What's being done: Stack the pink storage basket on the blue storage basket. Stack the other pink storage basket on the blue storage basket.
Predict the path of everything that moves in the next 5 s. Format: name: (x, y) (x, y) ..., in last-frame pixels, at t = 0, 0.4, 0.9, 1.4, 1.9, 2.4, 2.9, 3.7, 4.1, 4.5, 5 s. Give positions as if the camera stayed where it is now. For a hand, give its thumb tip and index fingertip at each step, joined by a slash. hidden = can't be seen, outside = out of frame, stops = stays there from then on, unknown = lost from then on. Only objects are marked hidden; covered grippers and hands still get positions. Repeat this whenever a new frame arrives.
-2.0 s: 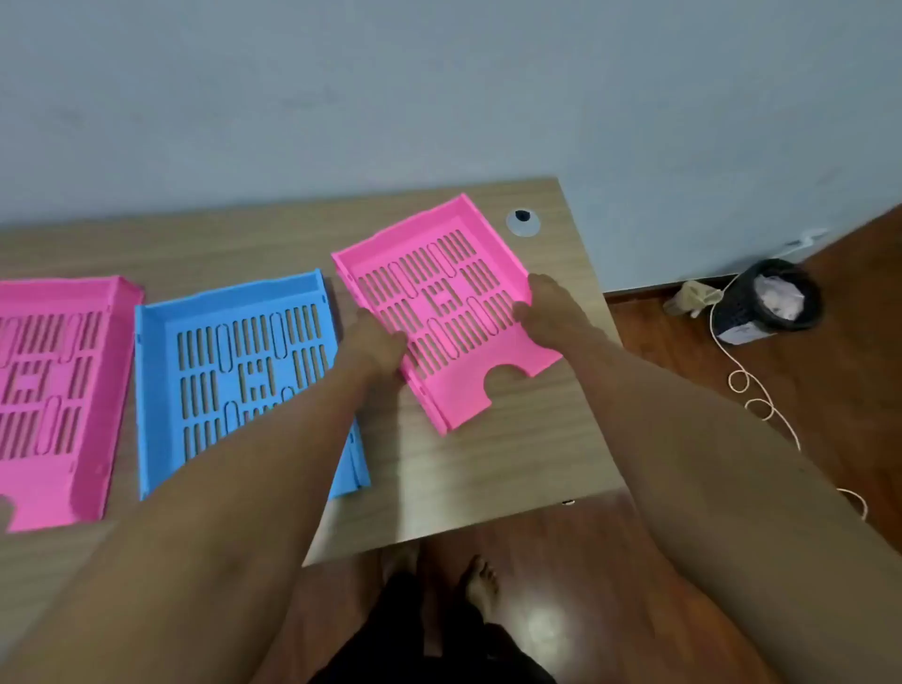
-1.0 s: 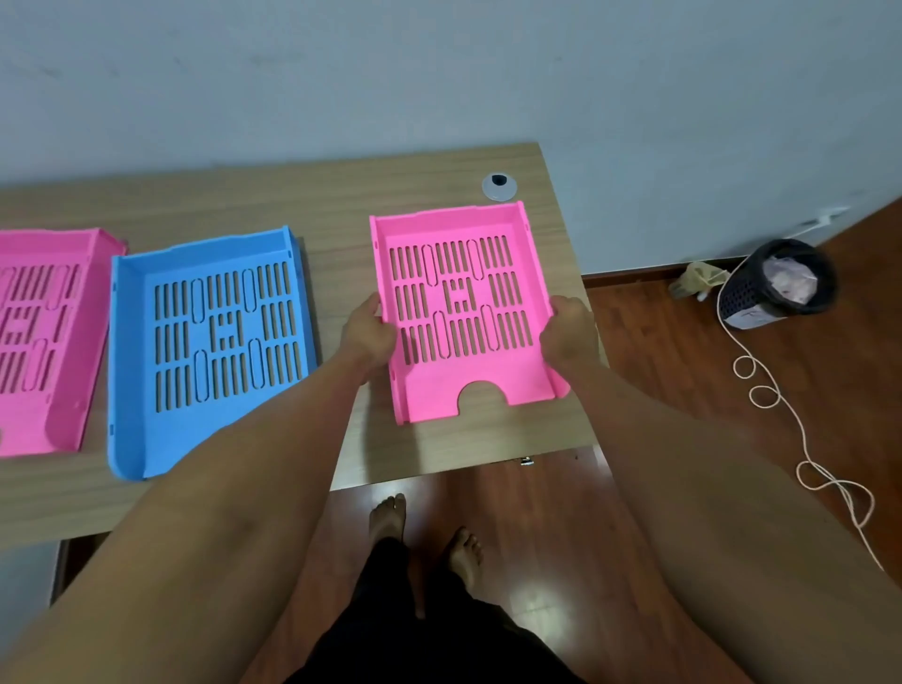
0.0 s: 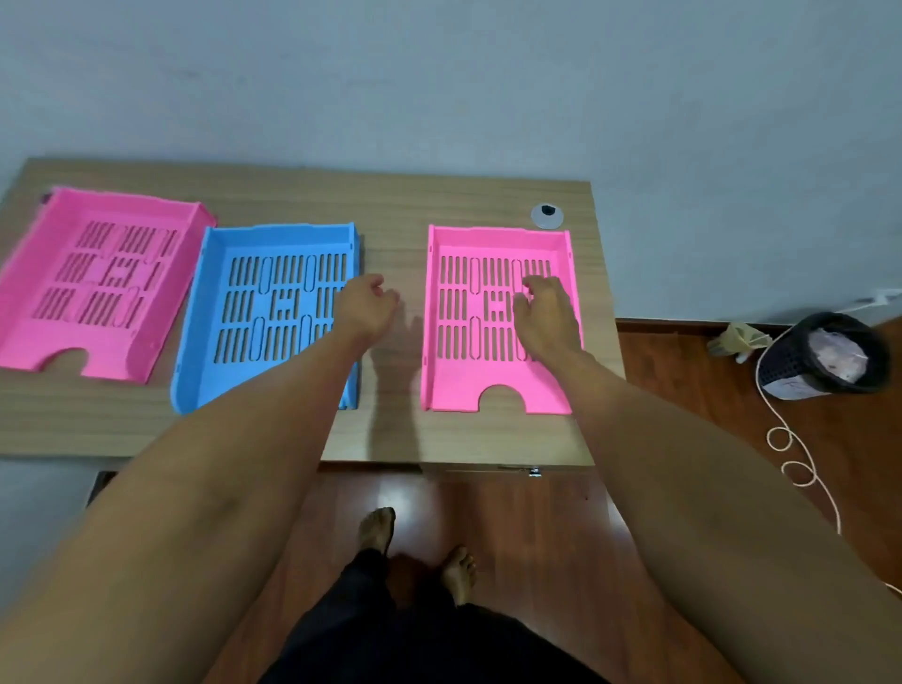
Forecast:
blue storage basket: (282, 306) (282, 306) (285, 307) (296, 279) (405, 248) (498, 279) (500, 290) stops
left hand: (395, 292)/(379, 280) (255, 308)/(240, 292) (196, 354)/(190, 327) (191, 328)/(199, 310) (294, 294)/(312, 282) (414, 317)/(423, 309) (429, 323)/(423, 311) (434, 324)/(428, 312) (433, 315)/(424, 309) (355, 288)/(339, 280) (79, 277)/(80, 265)
right hand: (522, 294)/(527, 281) (383, 300)/(396, 281) (336, 345)/(341, 335) (359, 328)/(353, 315) (486, 305)/(477, 293) (594, 329)/(585, 322) (589, 333)/(581, 327) (584, 330)/(571, 335) (590, 318)/(586, 326) (498, 271)/(500, 257) (239, 276)/(250, 255)

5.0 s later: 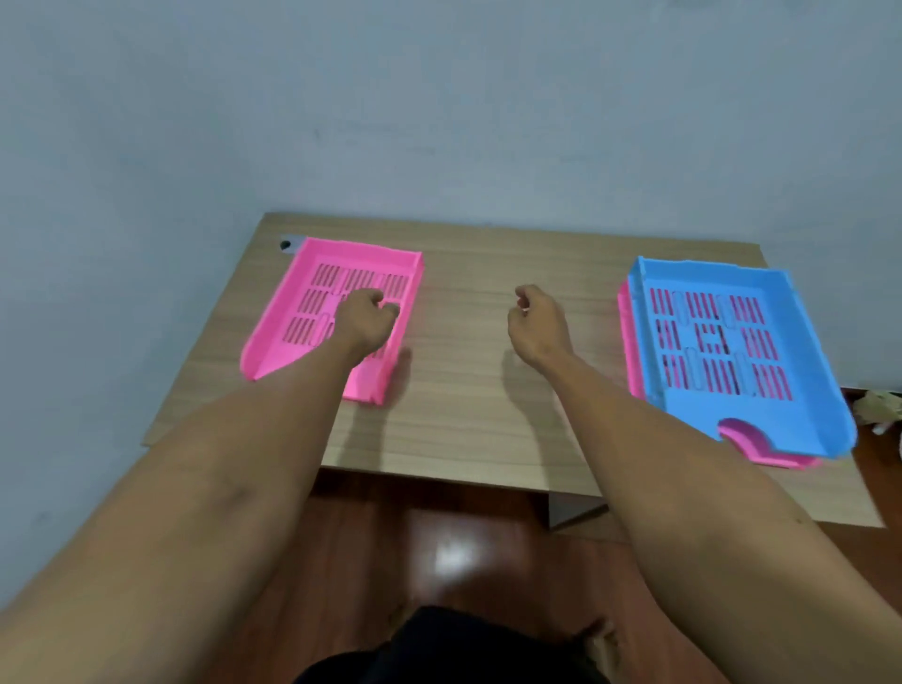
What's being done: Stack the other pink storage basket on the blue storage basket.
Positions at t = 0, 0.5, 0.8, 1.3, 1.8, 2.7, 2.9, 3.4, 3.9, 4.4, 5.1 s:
blue storage basket: (713, 341) (713, 341) (713, 341) (713, 341) (713, 341) (713, 341) (713, 341) (713, 341) (713, 341) (713, 341) (708, 408)
pink storage basket: (342, 307) (351, 310) (357, 310) (385, 301) (524, 256) (728, 318) (722, 326) (719, 323) stops
left hand: (392, 308)/(379, 299) (268, 342)/(263, 332) (250, 353)/(253, 344) (285, 348)/(289, 339) (430, 310)/(426, 298) (684, 368)/(675, 359) (680, 376)/(674, 368) (686, 371)/(680, 367) (695, 367)/(674, 369) (699, 363)/(674, 378) (698, 341)/(680, 362)
right hand: (518, 314)/(517, 296) (382, 349)/(387, 337) (391, 362)/(391, 349) (441, 348)/(432, 336) (611, 324)/(601, 302) outside/(866, 370) (889, 394)/(856, 377) (886, 380)/(856, 371) (878, 376)/(843, 382) (877, 375)/(841, 385) (892, 350)/(830, 366)

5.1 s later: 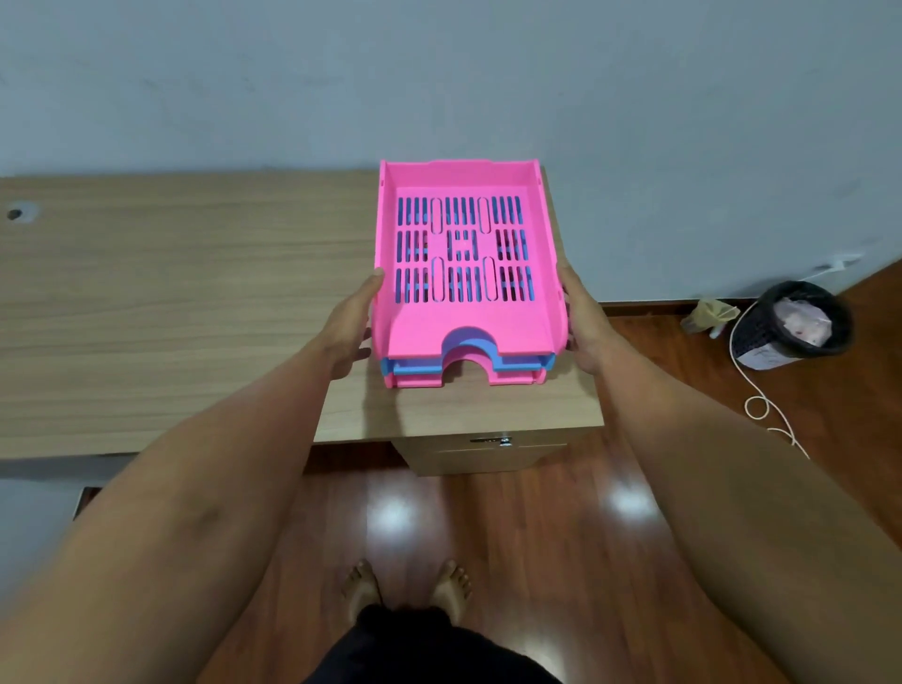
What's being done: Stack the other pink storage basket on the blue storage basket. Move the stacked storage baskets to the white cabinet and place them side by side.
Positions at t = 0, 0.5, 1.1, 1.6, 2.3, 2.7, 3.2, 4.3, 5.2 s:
pink storage basket: (467, 354) (464, 354) (356, 330) (88, 520) outside hidden hidden hidden hidden
blue storage basket: (469, 337) (465, 337) (343, 310) outside hidden hidden hidden hidden hidden
pink storage basket: (462, 248) (462, 246) (305, 195) outside hidden hidden hidden hidden hidden
left hand: (381, 271)/(397, 295) (384, 276)/(414, 291) (197, 253)/(242, 263) outside unknown
right hand: (554, 257)/(522, 281) (543, 269)/(521, 287) (412, 211)/(419, 234) outside/(95, 382) unknown

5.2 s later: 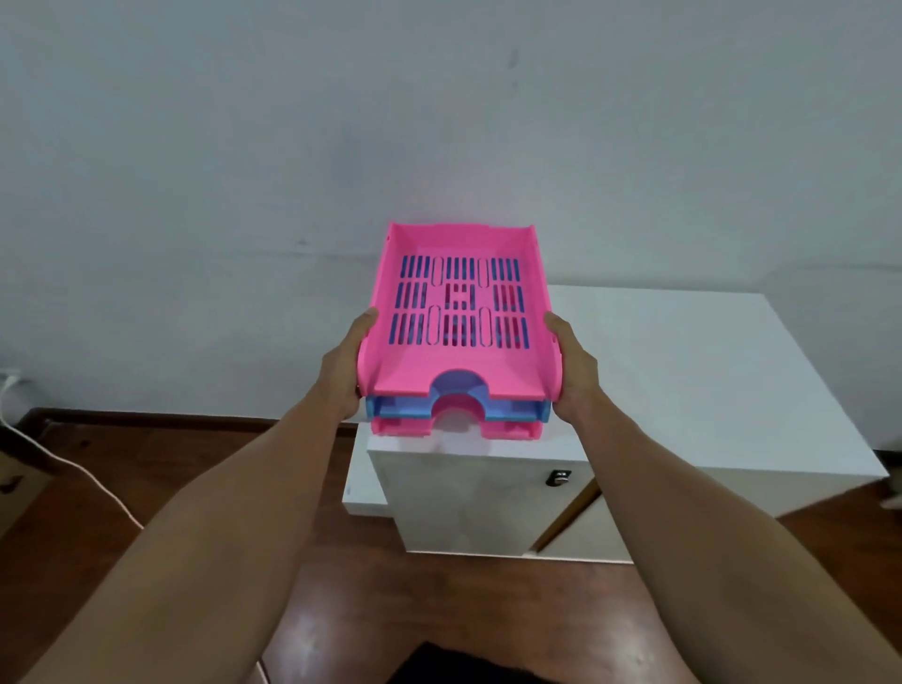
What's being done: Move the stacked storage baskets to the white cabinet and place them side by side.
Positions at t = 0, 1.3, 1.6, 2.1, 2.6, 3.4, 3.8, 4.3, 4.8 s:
pink storage basket: (457, 403) (475, 381) stops
blue storage basket: (458, 384) (443, 299) stops
pink storage basket: (459, 300) (460, 277) (453, 284) (500, 262) (640, 270) (644, 363) (628, 363) (613, 337) (609, 330)
left hand: (381, 315)/(392, 332) (384, 281)/(384, 291) (383, 299)/(381, 300) (422, 281)/(418, 271) (567, 298)/(553, 286) (585, 395)/(567, 382) (571, 421)/(551, 409) (562, 403)/(541, 401) (551, 396)/(535, 399)
right hand: (535, 321)/(528, 333) (537, 291)/(541, 294) (535, 310)/(523, 308) (603, 294)/(588, 292) (756, 297)/(732, 294) (737, 383)/(724, 380) (717, 386)/(706, 379) (697, 359)/(688, 355) (689, 352)/(683, 348)

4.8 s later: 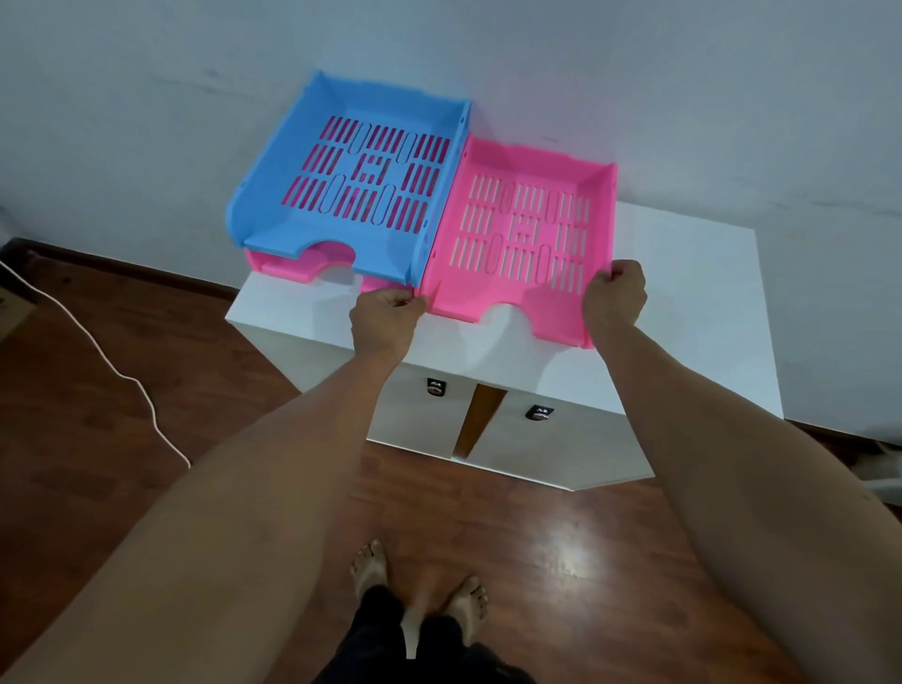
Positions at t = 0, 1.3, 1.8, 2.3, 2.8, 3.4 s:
blue storage basket: (369, 172) (381, 176) (424, 156) (580, 184) (679, 237) (674, 267)
pink storage basket: (524, 234) (531, 258) stops
left hand: (428, 296)/(416, 298) (239, 209)/(246, 202) (271, 183)/(276, 162) (469, 228)/(467, 204) (618, 311)/(616, 283) (633, 324)/(599, 280)
right hand: (613, 277)/(612, 272) (423, 245)/(420, 229) (475, 237)/(465, 217) (688, 298)/(673, 270) (853, 355)/(829, 321) (829, 381)/(812, 345)

